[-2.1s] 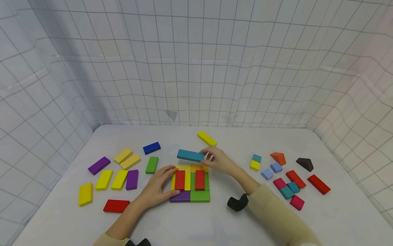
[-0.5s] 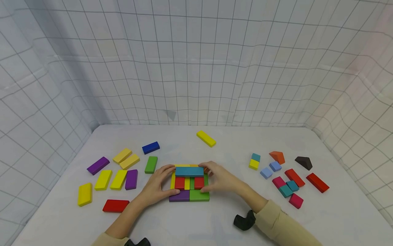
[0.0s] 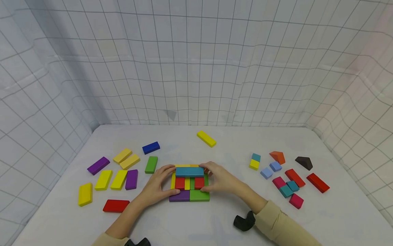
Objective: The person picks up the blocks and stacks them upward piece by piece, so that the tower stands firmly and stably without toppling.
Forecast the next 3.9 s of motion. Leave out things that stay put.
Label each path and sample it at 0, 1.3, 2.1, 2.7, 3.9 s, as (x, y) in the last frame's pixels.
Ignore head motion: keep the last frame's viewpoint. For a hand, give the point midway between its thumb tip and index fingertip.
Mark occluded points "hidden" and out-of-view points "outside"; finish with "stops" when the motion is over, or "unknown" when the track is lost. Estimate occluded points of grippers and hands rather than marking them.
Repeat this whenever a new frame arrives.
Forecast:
long yellow block: (206, 139) (206, 138) (191, 179) stops
right hand: (193, 177) (205, 142) (193, 180) (192, 183) (193, 177)

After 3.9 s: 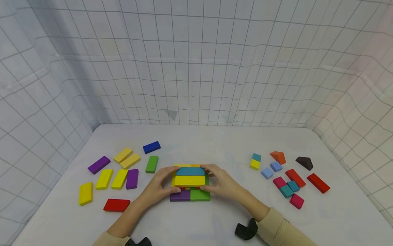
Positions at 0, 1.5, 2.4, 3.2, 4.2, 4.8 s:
red block: (295, 178) (295, 178) (277, 162) (187, 174) stops
right hand: (193, 176) (283, 170) (269, 164) (180, 174) (216, 161) (307, 177)

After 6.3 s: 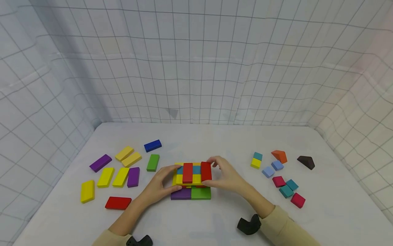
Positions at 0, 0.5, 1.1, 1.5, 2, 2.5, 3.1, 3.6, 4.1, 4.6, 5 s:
red block: (206, 172) (197, 173) (196, 173) (196, 173) (197, 176) stops
green block: (153, 163) (153, 163) (153, 163) (153, 163) (153, 163) (153, 162) (171, 157) (190, 165) stops
left hand: (175, 176) (175, 176) (179, 173) (179, 173) (173, 167) (151, 161) (164, 160) (182, 167) (184, 167) (159, 170) (126, 190)
right hand: (199, 172) (190, 173) stops

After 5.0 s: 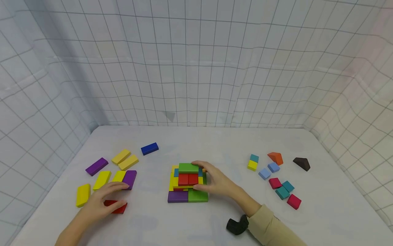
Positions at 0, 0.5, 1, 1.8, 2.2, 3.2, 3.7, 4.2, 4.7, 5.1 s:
red block: (115, 206) (114, 206) (158, 185) (188, 179) stops
dark blue block: (150, 148) (150, 148) (150, 148) (150, 148) (150, 148) (150, 148) (150, 148) (150, 148) (158, 148) (182, 163)
left hand: (122, 193) (110, 206) (152, 186) (183, 180) (181, 174) (178, 174) (175, 172) (144, 150) (150, 151) (172, 165)

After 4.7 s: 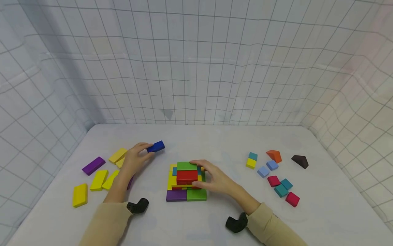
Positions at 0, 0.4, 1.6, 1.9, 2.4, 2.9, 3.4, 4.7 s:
dark blue block: (156, 147) (181, 162) (187, 163) stops
purple block: (130, 182) (130, 182) (130, 182) (130, 182) (127, 179) (129, 178) (151, 171) (187, 173)
left hand: (148, 149) (170, 164) (171, 162) (135, 172) (126, 182) (125, 182) (141, 177) (179, 177)

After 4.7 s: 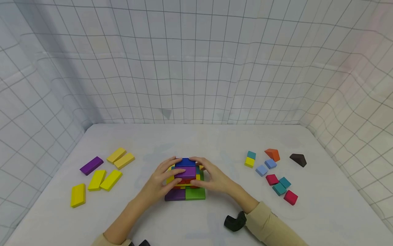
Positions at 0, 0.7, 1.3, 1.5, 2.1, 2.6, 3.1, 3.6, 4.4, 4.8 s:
pale yellow block: (124, 161) (124, 161) (133, 160) (150, 156) (184, 160) stops
bright yellow block: (111, 180) (111, 180) (111, 180) (111, 180) (111, 180) (111, 180) (111, 180) (111, 180) (121, 177) (163, 170)
left hand: (177, 176) (137, 157) (127, 160) (143, 157) (176, 162) (177, 163) (174, 161) (120, 168) (113, 181) (153, 175)

